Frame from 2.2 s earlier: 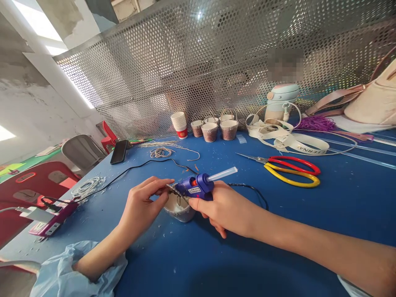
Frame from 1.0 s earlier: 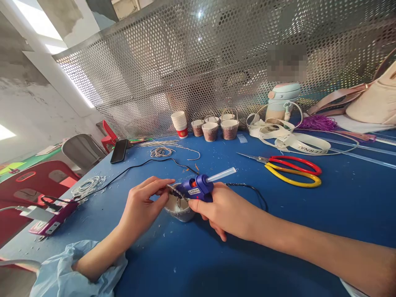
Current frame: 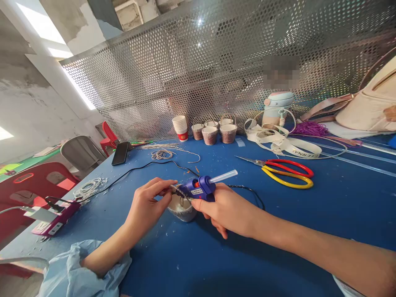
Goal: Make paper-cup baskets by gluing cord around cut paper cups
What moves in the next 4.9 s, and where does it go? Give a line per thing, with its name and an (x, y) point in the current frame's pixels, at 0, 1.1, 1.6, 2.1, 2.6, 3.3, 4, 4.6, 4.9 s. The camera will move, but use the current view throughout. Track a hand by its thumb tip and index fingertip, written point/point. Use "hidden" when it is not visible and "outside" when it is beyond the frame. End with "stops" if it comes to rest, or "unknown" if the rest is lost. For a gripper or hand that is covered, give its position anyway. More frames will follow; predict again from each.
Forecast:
blue hot glue gun: (200, 188) (199, 190) (211, 190) (222, 181) (213, 180) (212, 183) stops
right hand: (195, 202)/(205, 212) (194, 203)/(204, 214) (200, 203)/(206, 218) (208, 185)/(210, 204) (204, 186)/(210, 194) (203, 187)/(209, 199) (203, 188)/(213, 207) (204, 190)/(210, 205) (203, 190)/(211, 204)

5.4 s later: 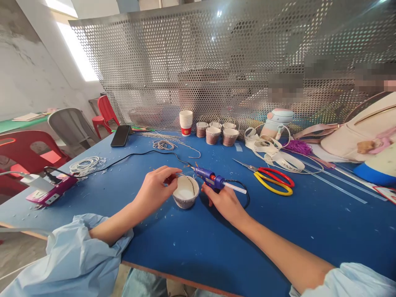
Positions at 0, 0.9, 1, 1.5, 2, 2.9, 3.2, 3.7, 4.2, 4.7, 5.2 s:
blue hot glue gun: (211, 179) (212, 180) (212, 180) (211, 179) (213, 180) (217, 183) (223, 180) (211, 186) (210, 186) (226, 180) (226, 193)
paper-cup basket with cord handle: (186, 192) (183, 192) (183, 192) (183, 196) (183, 200) (186, 208) stops
left hand: (174, 179)/(182, 174) (167, 186)/(175, 171) (167, 193)/(174, 169) (183, 213)/(179, 182) (184, 218)/(179, 184) (182, 225)/(181, 189) (170, 212)/(178, 190) (177, 192)/(181, 193) (177, 191)/(183, 194) (177, 192)/(184, 194) (176, 194)/(180, 195)
right hand: (204, 184)/(204, 191) (204, 185)/(201, 187) (205, 185)/(201, 186) (205, 185)/(203, 189) (205, 184)/(205, 193) (205, 187)/(203, 196) (210, 184)/(209, 194) (198, 192)/(202, 200) (197, 193)/(201, 199) (210, 186)/(213, 198) (212, 208)/(221, 221)

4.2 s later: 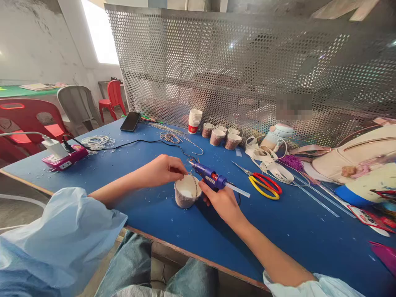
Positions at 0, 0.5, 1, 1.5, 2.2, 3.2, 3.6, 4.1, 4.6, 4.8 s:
blue hot glue gun: (212, 177) (227, 174) (226, 183) (230, 171) (213, 175) stops
right hand: (199, 181)/(201, 187) (213, 176)/(212, 188) (212, 193)/(217, 205) (217, 178)/(223, 191) (203, 186)/(212, 198) (204, 182)/(214, 195) (203, 181)/(215, 195) (203, 182)/(218, 196) stops

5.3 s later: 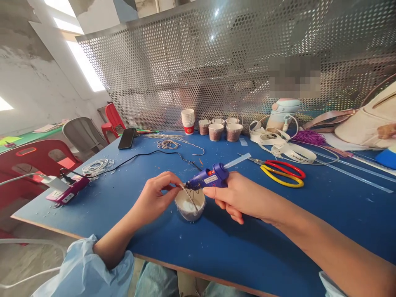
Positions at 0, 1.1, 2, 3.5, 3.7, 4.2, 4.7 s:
blue hot glue gun: (212, 178) (212, 181) (216, 183) (213, 190) stops
right hand: (203, 190)/(221, 203) (202, 192)/(221, 207) (207, 196)/(228, 211) (207, 200)/(219, 211) (206, 200)/(219, 210) (205, 201)/(210, 210) (207, 200)/(219, 210)

